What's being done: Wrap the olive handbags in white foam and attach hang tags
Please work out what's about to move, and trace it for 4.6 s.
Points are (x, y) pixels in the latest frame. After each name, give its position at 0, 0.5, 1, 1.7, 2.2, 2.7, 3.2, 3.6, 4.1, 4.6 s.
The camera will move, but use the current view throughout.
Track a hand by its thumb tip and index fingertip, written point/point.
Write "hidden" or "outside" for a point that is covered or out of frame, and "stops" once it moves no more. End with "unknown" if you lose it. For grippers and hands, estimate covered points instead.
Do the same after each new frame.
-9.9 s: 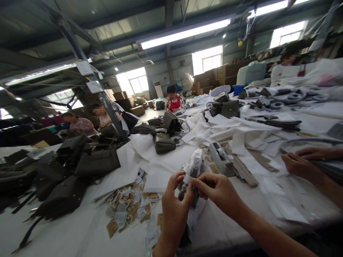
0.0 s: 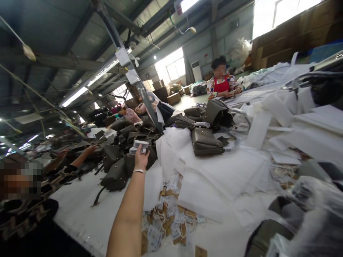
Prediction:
olive handbag with foam-wrapped strap: (297, 223) (297, 223) (297, 223) outside outside stops
coiled wrapped strap: (139, 148) (223, 133) (236, 163) stops
left hand: (143, 144)/(144, 143) (229, 132)/(227, 131) (262, 175)/(256, 170) outside (184, 237)/(185, 235) outside outside outside outside outside

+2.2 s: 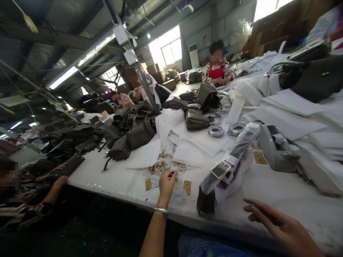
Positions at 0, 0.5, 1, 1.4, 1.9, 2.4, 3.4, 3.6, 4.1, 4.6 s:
brown hang tag with string: (186, 188) (186, 186) (186, 188) (180, 192) (199, 210) (214, 215) (233, 216) (234, 219) (234, 219) (236, 214)
left hand: (176, 172)/(177, 172) (191, 194)/(189, 190) (180, 197)/(186, 195) (183, 190)/(182, 191) (191, 190)/(192, 177) (199, 186)/(198, 177) (220, 190)/(216, 181) (221, 194)/(219, 186) (211, 183)/(210, 181) (209, 178)/(208, 169)
right hand: (252, 212)/(244, 200) (239, 232)/(230, 222) (230, 235)/(222, 226) (222, 229)/(213, 220) (198, 224)/(194, 189) (221, 205)/(211, 194) (243, 223)/(230, 209) (245, 215)/(228, 194) (239, 217)/(221, 198) (247, 217)/(232, 206)

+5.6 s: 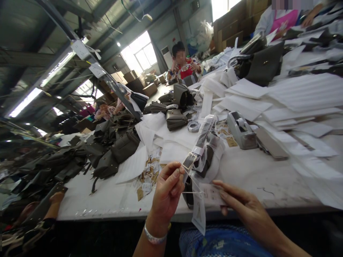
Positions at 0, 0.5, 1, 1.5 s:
brown hang tag with string: (210, 194) (211, 189) (212, 188) (201, 183)
right hand: (221, 192)/(213, 180) (219, 191)/(213, 185) (217, 190)/(212, 185) (215, 184)/(208, 178)

